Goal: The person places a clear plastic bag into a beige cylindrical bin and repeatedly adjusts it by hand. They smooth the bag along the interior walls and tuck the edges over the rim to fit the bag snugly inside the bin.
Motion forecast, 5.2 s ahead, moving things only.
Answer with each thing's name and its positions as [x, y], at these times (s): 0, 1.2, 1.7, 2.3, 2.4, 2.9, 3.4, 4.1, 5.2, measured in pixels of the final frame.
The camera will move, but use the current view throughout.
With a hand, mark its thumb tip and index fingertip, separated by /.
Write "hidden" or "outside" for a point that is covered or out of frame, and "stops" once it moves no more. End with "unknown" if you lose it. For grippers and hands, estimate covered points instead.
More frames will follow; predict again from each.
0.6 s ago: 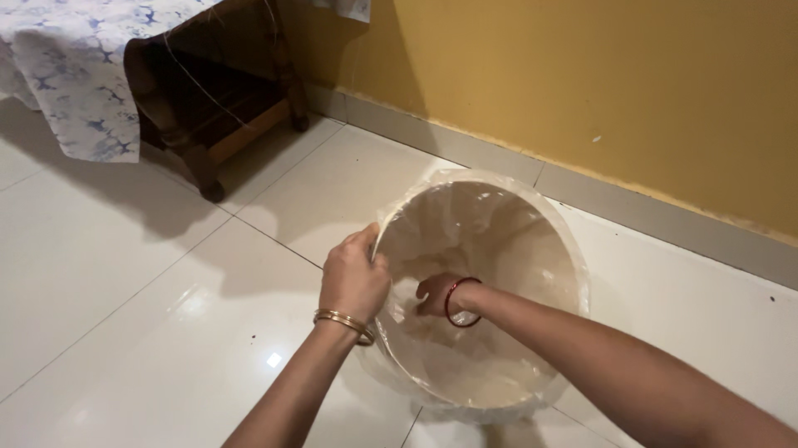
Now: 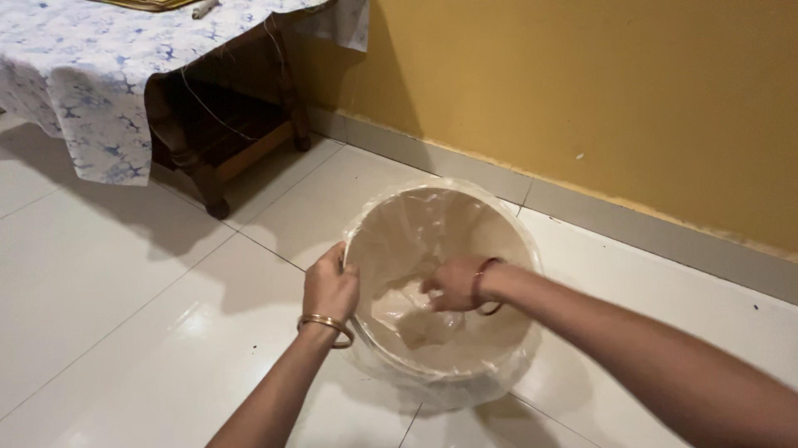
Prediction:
beige cylindrical bin: [443, 289] [438, 282] [431, 280] [427, 274] [428, 275] [432, 267] [432, 267] [432, 267] [433, 255]
clear plastic bag: [440, 294] [438, 278] [431, 276] [428, 268] [428, 270] [430, 262] [432, 254] [433, 255] [433, 241]
left hand: [350, 264]/[347, 245] [385, 248]/[395, 237] [346, 245]/[342, 246] [326, 266]/[355, 246] [324, 270]/[353, 251] [392, 342]/[351, 276] [361, 313]/[343, 275] [359, 303]/[359, 293] [347, 242]/[352, 257]
right hand: [438, 308]/[429, 291] [463, 220]/[463, 214] [482, 220]/[487, 195] [526, 228]/[481, 227] [525, 238]/[480, 239] [499, 324]/[517, 264] [510, 292]/[510, 256] [510, 290]/[505, 270] [538, 235]/[510, 252]

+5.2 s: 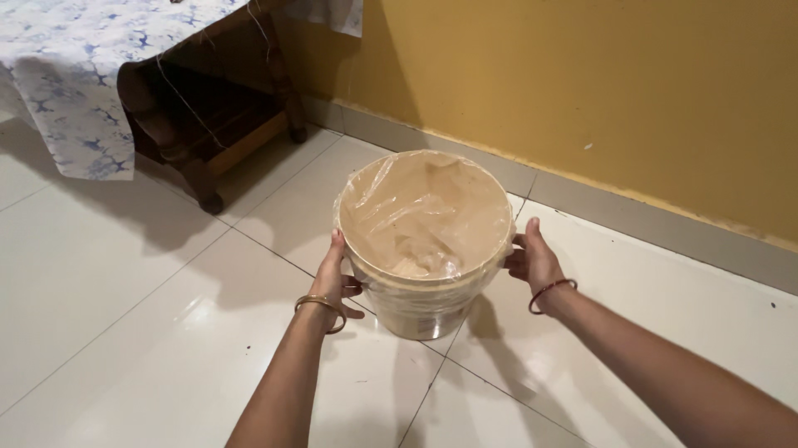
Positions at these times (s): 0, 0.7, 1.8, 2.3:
beige cylindrical bin: [425, 243] [427, 226] [541, 194] [570, 177]
clear plastic bag: [425, 228] [427, 217] [542, 180] [571, 162]
left hand: [334, 229]/[342, 245] [366, 240]/[360, 244] [498, 175]/[450, 183] [529, 165]/[502, 168]
right hand: [535, 221]/[505, 239] [503, 228]/[512, 220] [614, 190]/[640, 164] [650, 163]/[666, 148]

